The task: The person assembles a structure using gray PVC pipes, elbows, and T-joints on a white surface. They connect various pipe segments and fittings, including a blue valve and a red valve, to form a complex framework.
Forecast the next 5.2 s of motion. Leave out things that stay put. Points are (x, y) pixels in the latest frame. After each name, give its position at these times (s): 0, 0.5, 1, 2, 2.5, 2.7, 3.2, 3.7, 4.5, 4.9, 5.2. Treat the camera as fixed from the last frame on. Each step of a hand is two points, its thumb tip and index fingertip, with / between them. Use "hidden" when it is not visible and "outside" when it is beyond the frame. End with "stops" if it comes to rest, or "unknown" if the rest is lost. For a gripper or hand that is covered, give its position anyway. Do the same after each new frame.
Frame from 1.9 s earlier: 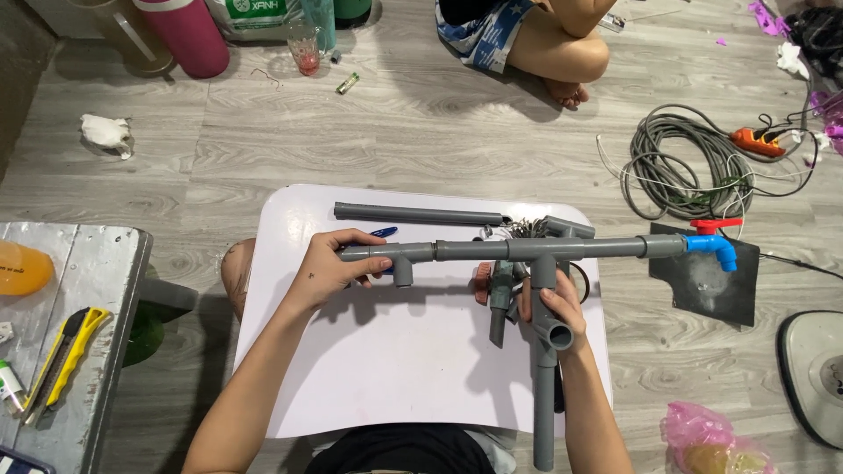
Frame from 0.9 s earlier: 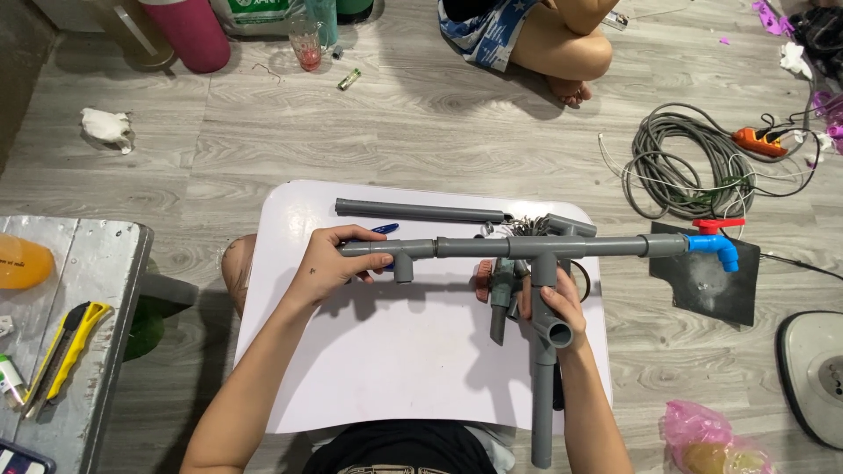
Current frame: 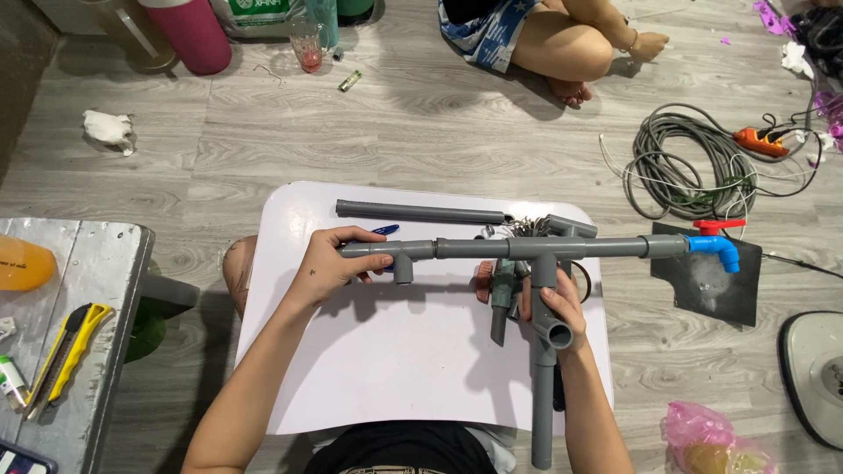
right hand: (547, 288)/(531, 277) (546, 288)/(530, 278) (545, 288)/(528, 279) (546, 289)/(529, 277) (545, 288)/(530, 279) (544, 288)/(530, 278) (545, 288)/(529, 278) (538, 308)/(520, 325) (547, 292)/(533, 284) stops

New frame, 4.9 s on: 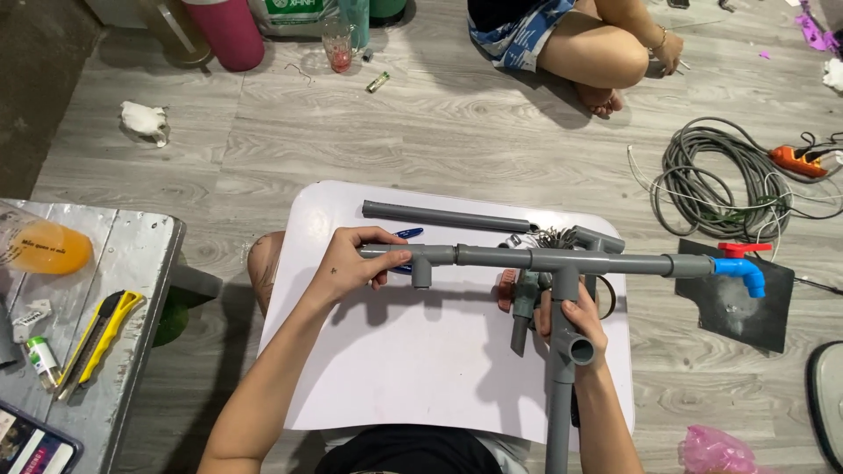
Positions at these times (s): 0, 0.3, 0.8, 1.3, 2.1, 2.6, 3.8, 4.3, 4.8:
gray PVC pipe assembly with blue tap: (568, 262) (570, 262) (571, 258) (568, 260) (572, 264) (589, 257) (621, 254) (617, 252) (608, 252)
short gray PVC pipe with coupling: hidden hidden hidden hidden hidden (436, 256) (431, 241) (372, 191) (370, 191)
left hand: (404, 257)/(404, 243) (403, 257)/(404, 242) (399, 247)/(405, 237) (401, 244)/(406, 238) (394, 240)/(404, 237) (341, 199)/(383, 197) (420, 255)/(413, 229) (383, 219)/(381, 195) (383, 228)/(376, 200)
right hand: (568, 300)/(552, 289) (572, 298)/(555, 286) (573, 299)/(558, 288) (565, 303)/(549, 321) (576, 304)/(562, 287) (598, 295)/(578, 281) (624, 292)/(607, 281) (622, 289)/(603, 282) (615, 288)/(599, 283)

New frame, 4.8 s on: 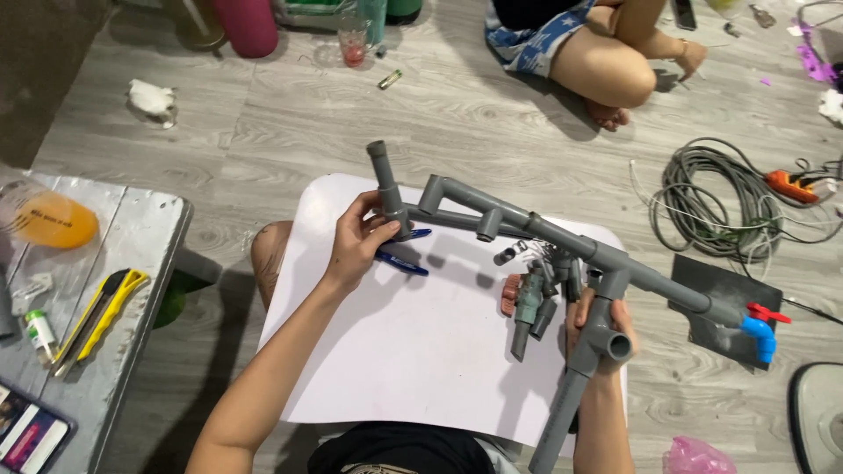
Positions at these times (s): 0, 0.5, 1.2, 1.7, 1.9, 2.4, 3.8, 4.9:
short gray PVC pipe with coupling: (389, 188) (394, 231) (386, 258) (394, 260) stops
left hand: (398, 226)/(393, 198) (419, 244)/(412, 218) (419, 238)/(410, 225) (421, 238)/(415, 226) (423, 240)/(417, 228) stops
right hand: (623, 300)/(608, 295) (613, 300)/(597, 287) (613, 301)/(596, 280) (610, 299)/(593, 292) (609, 298)/(590, 294) (613, 301)/(595, 297) (612, 300)/(596, 285) (614, 303)/(596, 284)

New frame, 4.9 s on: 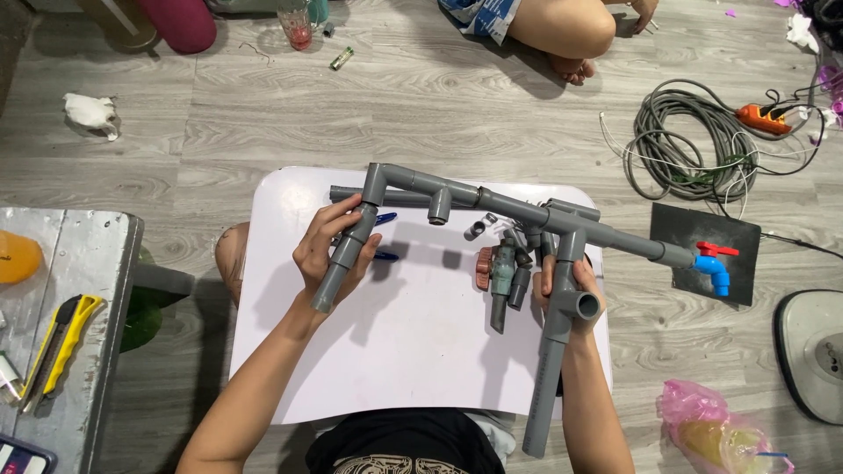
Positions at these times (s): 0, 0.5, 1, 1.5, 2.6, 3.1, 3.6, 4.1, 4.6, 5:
gray PVC pipe assembly with blue tap: (574, 226) (573, 227) (586, 226) (593, 229) (565, 234) (522, 244) (457, 231) (458, 225) (463, 229) (465, 230)
short gray PVC pipe with coupling: (345, 257) (343, 259) (358, 265) (397, 253) (403, 257) (274, 251) (402, 282) (458, 289) (470, 279) (490, 278)
left hand: (379, 231)/(361, 215) (378, 232)/(360, 221) (384, 238)/(375, 226) (399, 248)/(395, 224) (422, 285)/(411, 234) (315, 267)/(282, 219) (432, 319)/(422, 264) (460, 313)/(462, 260) (466, 309)/(483, 272) (474, 307)/(492, 266)
right hand: (580, 265)/(561, 248) (579, 264)/(560, 249) (599, 260)/(571, 270) (608, 264)/(578, 272) (568, 268)/(547, 251) (525, 277)/(503, 260) (462, 270)/(452, 258) (460, 262)/(452, 253) (465, 274)/(463, 265) (466, 259)/(462, 256)

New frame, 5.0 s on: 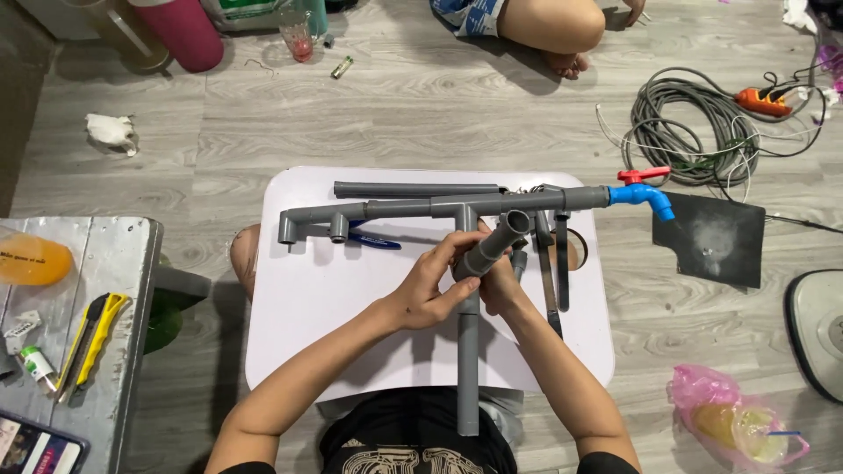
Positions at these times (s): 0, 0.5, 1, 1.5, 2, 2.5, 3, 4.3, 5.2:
short gray PVC pipe with coupling: (490, 246) (485, 257) (485, 259) (480, 256) (484, 265) (490, 260) (510, 277) (494, 295) (495, 289)
left hand: (476, 275)/(491, 235) (474, 275)/(488, 237) (474, 271)/(492, 239) (472, 273)/(489, 241) (476, 279)/(494, 249) (488, 289)/(502, 257) (494, 297)/(514, 274) (504, 296)/(498, 292) (492, 293)/(497, 264)
right hand: (470, 237)/(466, 236) (476, 234)/(477, 218) (479, 238)/(478, 219) (483, 242)/(478, 217) (492, 239)/(486, 216) (487, 233)/(484, 209) (488, 229)/(487, 207) (463, 246)/(467, 217) (488, 235)/(474, 220)

